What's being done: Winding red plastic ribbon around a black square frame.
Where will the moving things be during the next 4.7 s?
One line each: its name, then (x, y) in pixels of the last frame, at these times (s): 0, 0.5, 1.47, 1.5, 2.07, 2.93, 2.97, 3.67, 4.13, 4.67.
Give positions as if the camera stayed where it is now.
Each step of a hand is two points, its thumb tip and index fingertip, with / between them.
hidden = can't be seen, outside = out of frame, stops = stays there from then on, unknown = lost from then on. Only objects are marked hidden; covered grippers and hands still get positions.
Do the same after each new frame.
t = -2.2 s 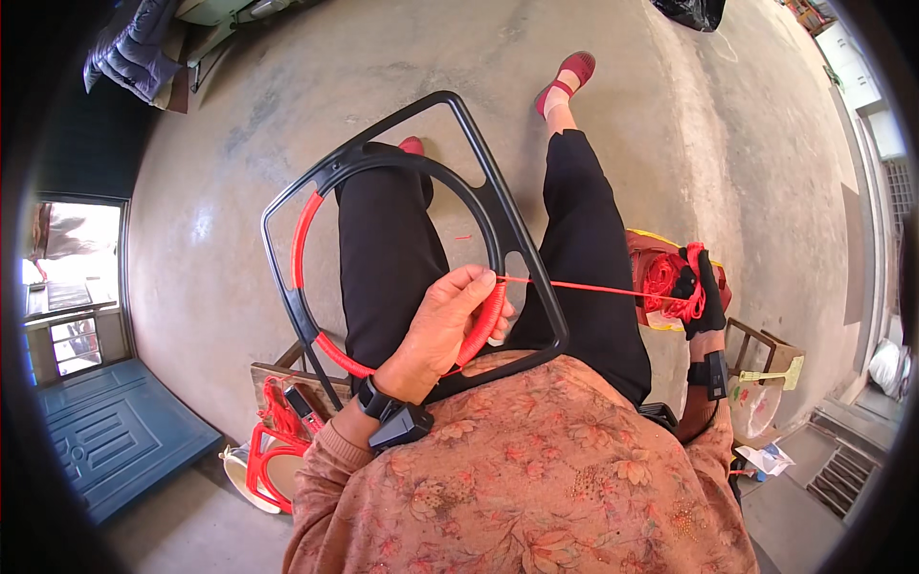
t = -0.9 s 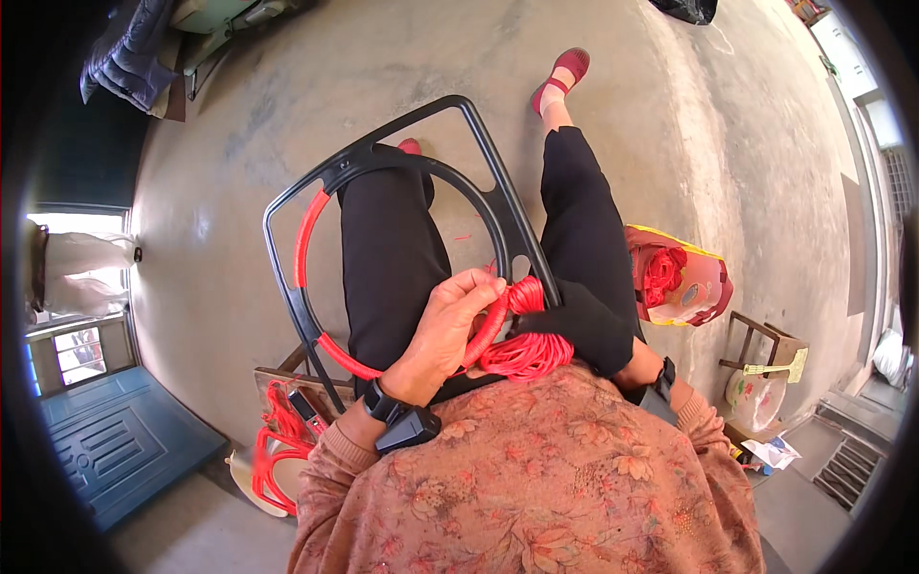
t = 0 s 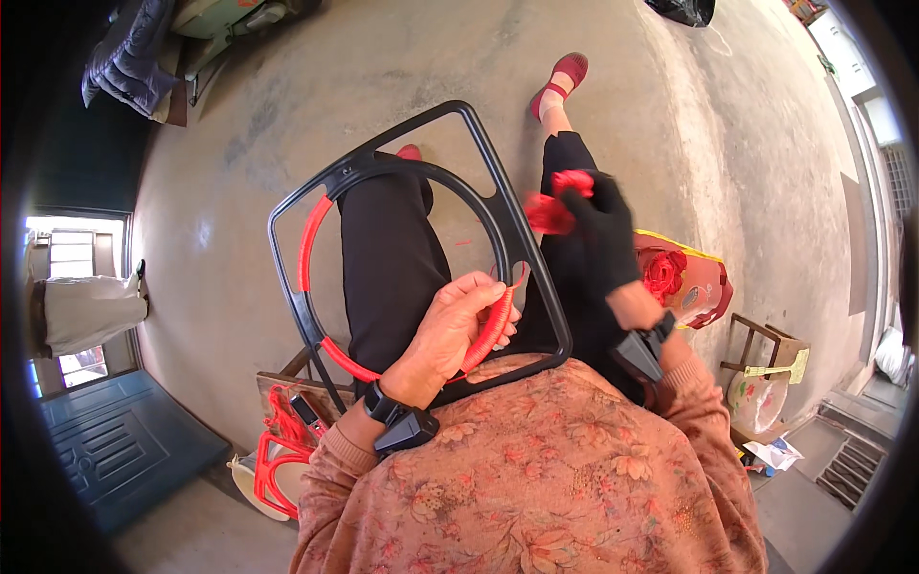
bundle of red plastic ribbon: (556, 204) (495, 286) (623, 303) (637, 305) (624, 236) (526, 322) (527, 323) (522, 333) (622, 296) (632, 241)
left hand: (495, 284)/(498, 296) (490, 287)/(493, 277) (490, 281)/(497, 293) (489, 279)/(498, 290) (493, 280)/(500, 294) (495, 281)/(505, 282) (495, 282)/(505, 285) (492, 286)/(499, 293) (491, 285)/(504, 300) (484, 277)/(493, 287)
right hand: (565, 199)/(568, 181) (505, 229)/(483, 234) (638, 261)/(620, 256) (651, 259)/(634, 255) (616, 225)/(627, 204) (520, 305)/(516, 283) (521, 310)/(517, 289) (519, 329)/(515, 308) (647, 246)/(630, 248) (625, 224)/(633, 207)

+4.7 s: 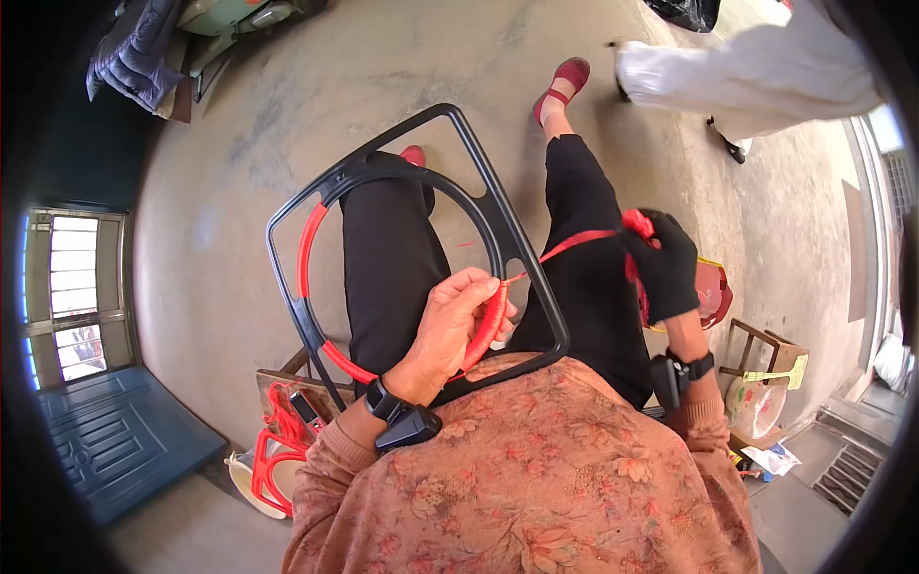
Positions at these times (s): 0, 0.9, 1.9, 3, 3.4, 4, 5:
bundle of red plastic ribbon: (636, 247) (509, 283) (650, 279) (459, 255) (516, 304) (528, 322) (683, 300)
left hand: (489, 277)/(497, 288) (491, 289)/(500, 281) (490, 276)/(506, 284) (505, 291)/(519, 301) (500, 288)/(509, 285) (505, 295)/(508, 299) (502, 286)/(506, 292)
right hand: (630, 230)/(638, 213) (504, 260)/(499, 243) (642, 285)/(651, 261) (508, 225)/(495, 218) (511, 251)/(501, 242) (538, 310)/(529, 307) (671, 288)/(673, 283)

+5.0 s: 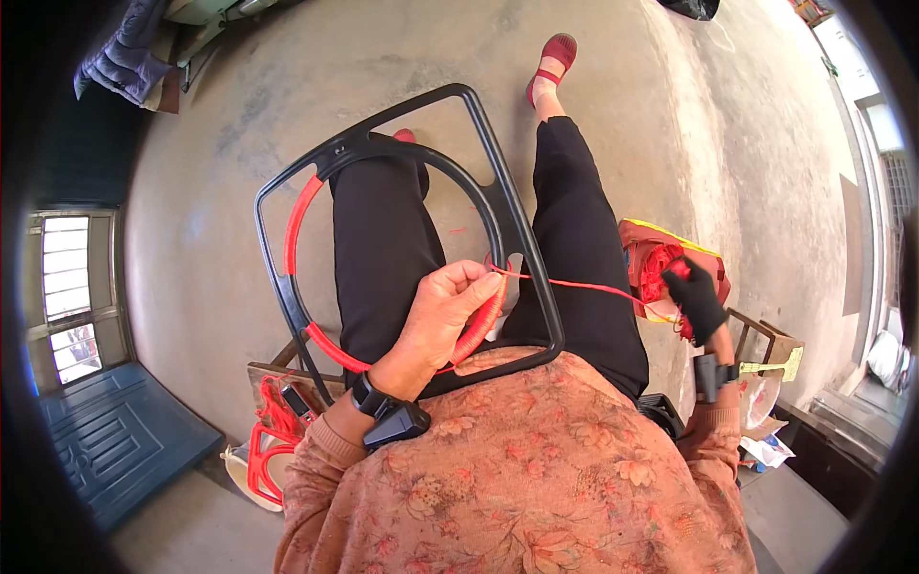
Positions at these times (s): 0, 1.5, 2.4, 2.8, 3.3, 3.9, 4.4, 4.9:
bundle of red plastic ribbon: (678, 287) (502, 188) (502, 302) (570, 316) (694, 262) (446, 271) (510, 319) (614, 284)
left hand: (492, 277)/(496, 283) (498, 273)/(513, 287) (487, 279)/(493, 278) (483, 272)/(491, 281) (476, 263)/(485, 274) (485, 278)/(501, 285) (484, 274)/(489, 273) (482, 268)/(495, 281)
right hand: (666, 275)/(668, 269) (529, 183)/(534, 169) (519, 303)/(514, 278) (555, 307)/(553, 282) (690, 232)/(683, 236) (488, 214)/(458, 214) (505, 310)/(500, 292) (641, 249)/(623, 239)

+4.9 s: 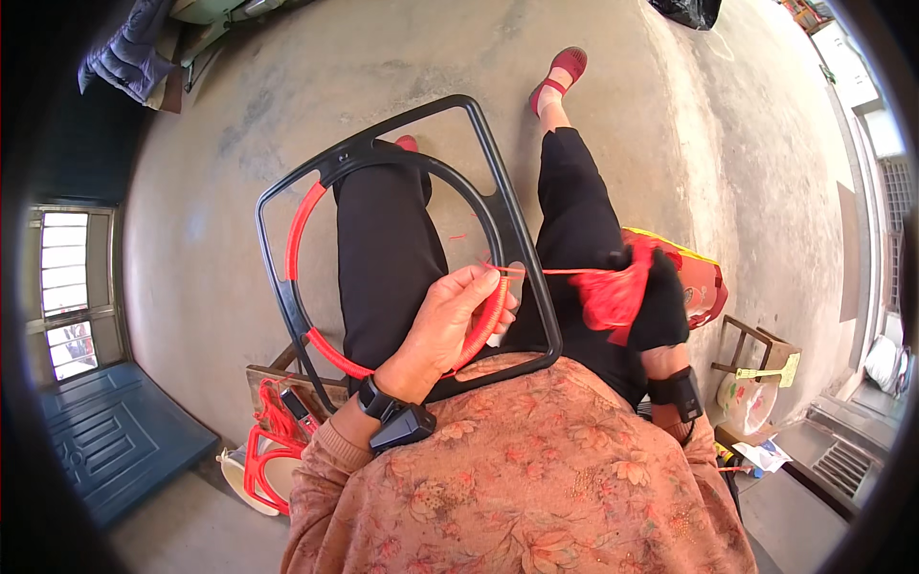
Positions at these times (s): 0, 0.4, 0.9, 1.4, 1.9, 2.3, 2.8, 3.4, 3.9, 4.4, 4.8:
bundle of red plastic ribbon: (617, 291) (669, 277) (482, 281) (517, 319) (565, 316) (661, 262) (644, 257) (482, 293) (508, 328) (469, 357) (523, 319)
left hand: (490, 272)/(502, 285) (488, 265)/(498, 273) (479, 273)/(496, 271) (492, 276)/(495, 282) (496, 276)/(500, 287) (490, 269)/(498, 281) (491, 266)/(497, 277) (484, 267)/(497, 268) (488, 272)/(496, 279) (476, 267)/(486, 271) (466, 261)/(485, 266)
right hand: (645, 258)/(627, 247) (684, 233)/(673, 233) (497, 209)/(468, 211) (518, 304)/(512, 283) (567, 305)/(551, 294) (688, 250)/(661, 236) (649, 230)/(653, 215) (526, 183)/(453, 221) (517, 318)/(503, 293) (488, 357)/(469, 318) (545, 304)/(529, 290)

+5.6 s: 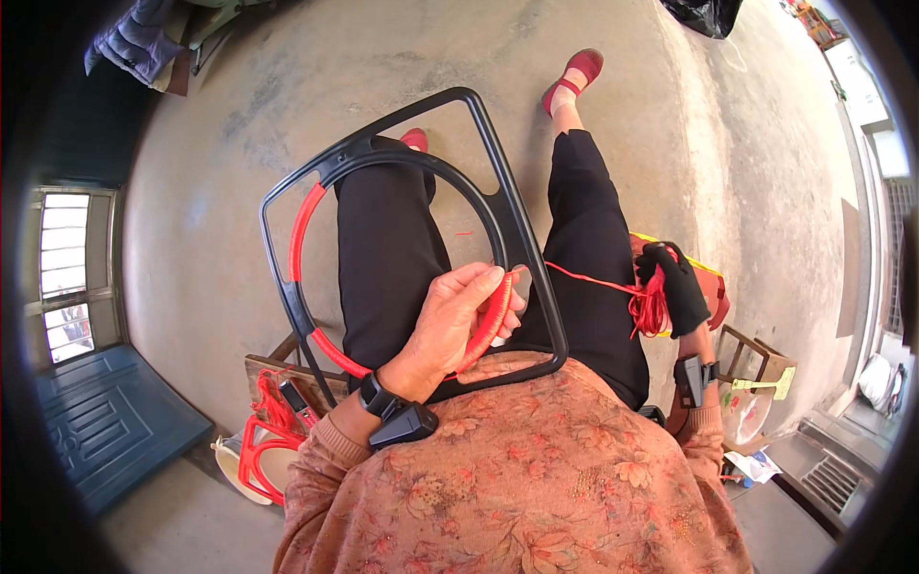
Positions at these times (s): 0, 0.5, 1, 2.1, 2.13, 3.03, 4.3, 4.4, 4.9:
black square frame with inner ring: (408, 255) (418, 260) (409, 260) (413, 255) (414, 254) (411, 254) (429, 267) stops
bundle of red plastic ribbon: (652, 294) (468, 258) (530, 298) (679, 285) (670, 286) (632, 276) (553, 142) (510, 164) (492, 288)
left hand: (492, 268)/(513, 280) (502, 283)/(525, 290) (501, 273)/(511, 276) (498, 267)/(516, 280) (498, 264)/(518, 278) (503, 261)/(518, 276) (480, 367)/(463, 375) (479, 376)/(466, 378) (468, 377)/(490, 352)
right hand: (656, 247)/(647, 249) (510, 203)/(472, 225) (521, 277)/(522, 245) (709, 238)/(697, 245) (699, 243)/(686, 250) (646, 228)/(633, 234) (563, 102)/(564, 91) (528, 128)/(532, 96) (523, 332)/(511, 320)

